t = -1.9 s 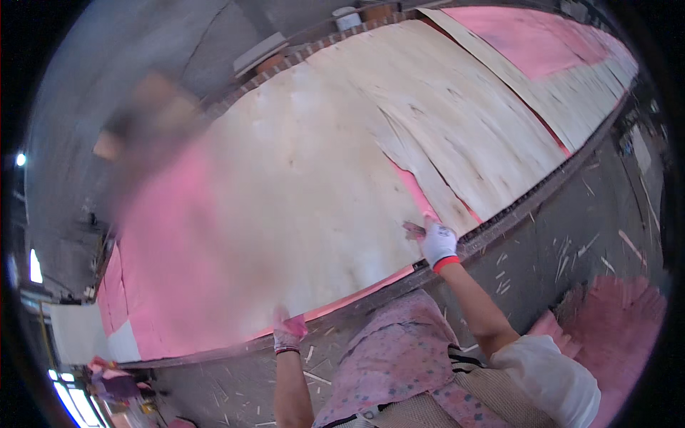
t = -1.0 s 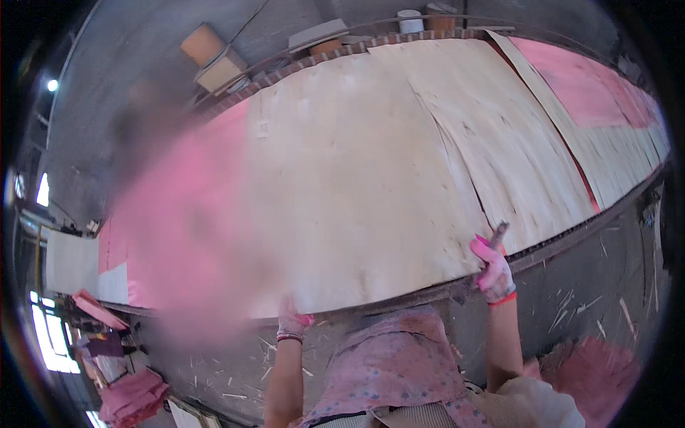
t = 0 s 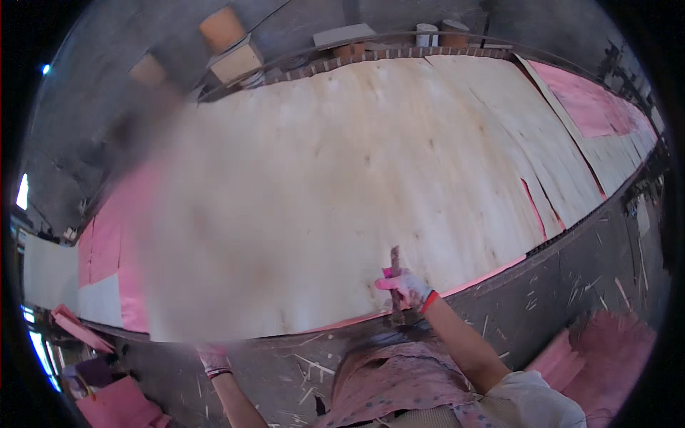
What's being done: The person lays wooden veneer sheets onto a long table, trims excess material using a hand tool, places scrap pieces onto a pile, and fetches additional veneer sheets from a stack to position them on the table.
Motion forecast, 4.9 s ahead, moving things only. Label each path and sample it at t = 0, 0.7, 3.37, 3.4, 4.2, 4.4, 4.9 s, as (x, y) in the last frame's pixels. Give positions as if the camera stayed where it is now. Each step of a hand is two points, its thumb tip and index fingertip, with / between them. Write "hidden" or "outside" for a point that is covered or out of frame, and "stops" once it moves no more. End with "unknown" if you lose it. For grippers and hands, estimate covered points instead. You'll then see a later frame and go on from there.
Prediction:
metal veneer knife: (396, 282) (362, 294) hidden hidden hidden outside (481, 411)
large pale veneer sheet: (273, 214) (242, 230) (295, 223) (302, 224) (347, 169) stops
left hand: (200, 328)/(207, 320) (199, 325)/(207, 320) (260, 262)/(242, 251) (262, 263)/(244, 250) (343, 291)/(352, 268) (359, 302)/(365, 278) (505, 283)/(497, 285)
right hand: (379, 283)/(382, 276) (344, 297)/(351, 294) (358, 329)/(356, 318) (368, 341)/(368, 330) (431, 416)/(432, 415) outside (487, 404)/(486, 404)

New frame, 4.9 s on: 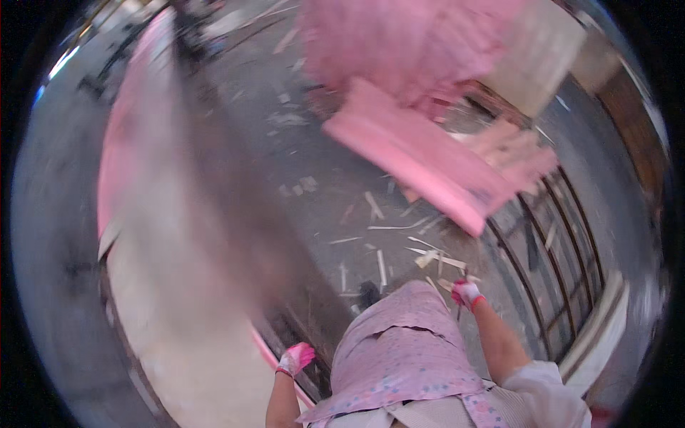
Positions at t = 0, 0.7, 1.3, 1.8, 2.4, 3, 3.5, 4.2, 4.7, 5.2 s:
metal veneer knife: (462, 292) (453, 199) (440, 144) (439, 167) (438, 111) (229, 41) (104, 176) (168, 220) (149, 215) (163, 226)
large pink veneer sheet: (417, 158) (417, 158) (407, 144) (412, 138) (336, 72) (165, 62) (73, 195) (136, 268) (121, 275) (134, 272)
left hand: (305, 344)/(310, 346) (326, 312)/(328, 322) (318, 310)/(321, 320) (387, 164)/(376, 171) (370, 85)/(369, 87) (159, 44)/(164, 45) (64, 240)/(67, 238) (189, 322)/(189, 321) (151, 329)/(153, 327) (182, 320)/(182, 318)
right hand: (453, 286)/(454, 287) (454, 204)/(451, 195) (441, 145)/(440, 145) (444, 171)/(439, 166) (431, 119)/(430, 110) (226, 46)/(221, 38) (104, 170)/(94, 171) (162, 226)/(162, 214) (142, 218)/(146, 220) (156, 230)/(160, 230)

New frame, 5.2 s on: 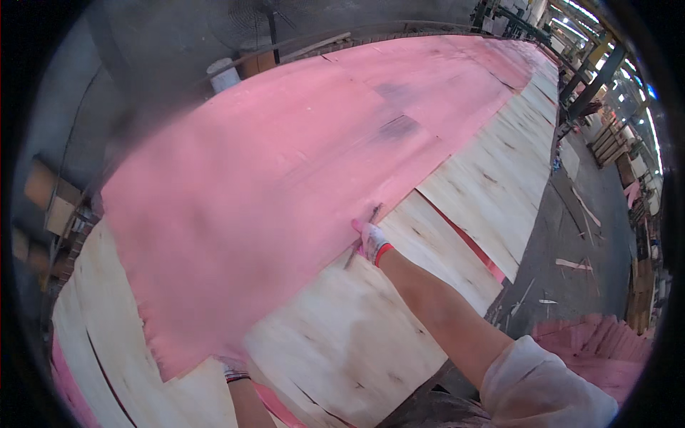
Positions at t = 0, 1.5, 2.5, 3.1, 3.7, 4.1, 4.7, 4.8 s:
metal veneer knife: (363, 235) (447, 374) outside outside outside outside outside outside
large pink veneer sheet: (262, 198) (281, 212) stops
left hand: (216, 329)/(218, 321) (348, 395)/(338, 389) outside outside outside outside outside outside
right hand: (355, 222)/(354, 224) (434, 372)/(432, 374) outside outside outside outside outside outside

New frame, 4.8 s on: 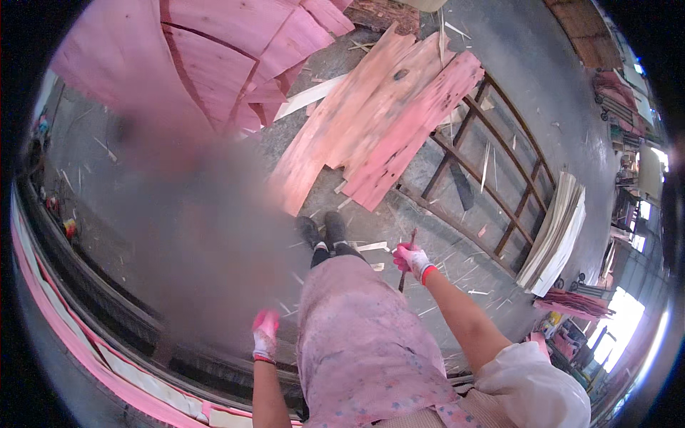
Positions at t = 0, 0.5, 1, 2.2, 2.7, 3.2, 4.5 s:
metal veneer knife: (407, 260) (343, 219) (306, 204) (583, 290) (479, 356) hidden (130, 388)
salmon veneer strip: (337, 116) (337, 116) (310, 154) (309, 10) (151, 0) (83, 90) (141, 109)
left hand: (269, 312)/(268, 308) (278, 296)/(282, 286) (276, 296)/(277, 295) (354, 324)/(333, 150) (130, 412)/(45, 323) unknown
right hand: (398, 247)/(397, 246) (333, 212)/(334, 213) (297, 202)/(299, 204) (575, 313)/(565, 248) outside/(242, 341) unknown

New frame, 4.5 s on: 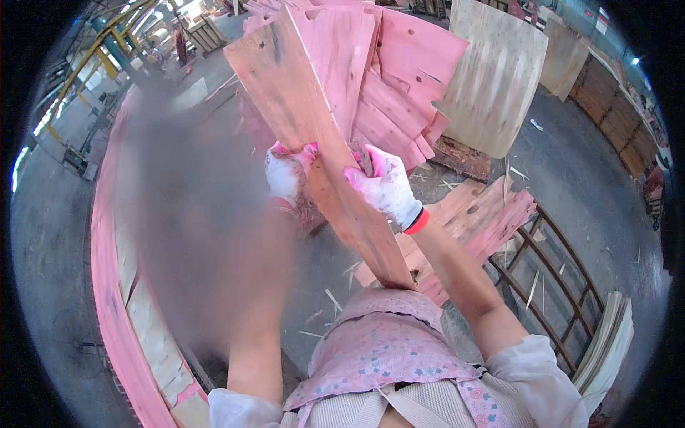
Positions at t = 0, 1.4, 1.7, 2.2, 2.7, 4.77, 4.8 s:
metal veneer knife: (364, 163) (519, 278) (386, 257) (247, 301) (180, 385) (200, 399) (201, 398)
salmon veneer strip: (321, 160) (247, 255) (263, 277) (253, 335) (181, 377) hidden hidden
thin salmon veneer offcut: hidden (497, 187) (490, 227) (490, 227) hidden hidden hidden
left hand: (310, 145)/(303, 139) (170, 382)/(170, 373) (207, 411)/(204, 403) outside (202, 409)/(208, 404) outside outside
right hand: (348, 173)/(356, 166) (524, 264)/(519, 266) (378, 247)/(376, 244) (232, 299)/(231, 293) (178, 392)/(177, 390) (198, 397)/(196, 395) (198, 398)/(197, 394)

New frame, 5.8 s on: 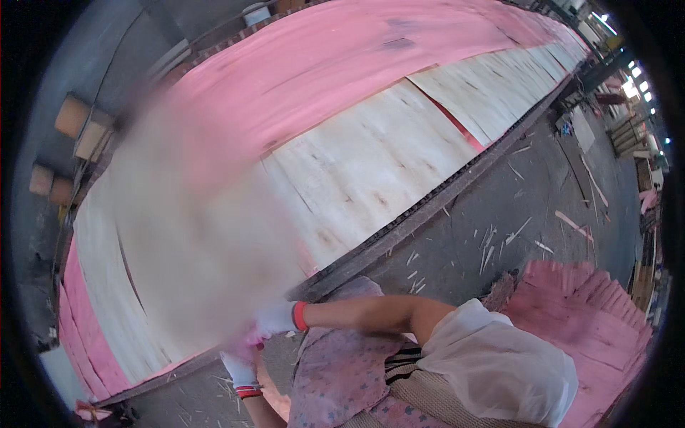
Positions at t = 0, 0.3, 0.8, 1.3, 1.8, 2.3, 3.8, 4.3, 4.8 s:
metal veneer knife: hidden hidden hidden (228, 311) (287, 234) (306, 219) (169, 387) (118, 358) (91, 353)
salmon veneer strip: (273, 394) (275, 380) (269, 396) (247, 356) (257, 404) (281, 413) outside (139, 393) (116, 389)
small veneer patch: hidden hidden hidden hidden (254, 236) (280, 211) hidden hidden hidden
left hand: (242, 331)/(242, 329) (246, 331)/(249, 329) (230, 346)/(231, 340) (245, 348)/(244, 342) (224, 378)/(228, 376) (263, 376)/(265, 378) (187, 420)/(185, 419) (156, 409)/(159, 406) (120, 374)/(127, 373)
right hand: (252, 347)/(247, 334) (254, 344)/(253, 334) (246, 350)/(238, 340) (227, 327)/(223, 318) (271, 225)/(267, 221) (293, 227)/(283, 222) (163, 392)/(165, 390) (112, 356)/(114, 355) (92, 358)/(92, 353)

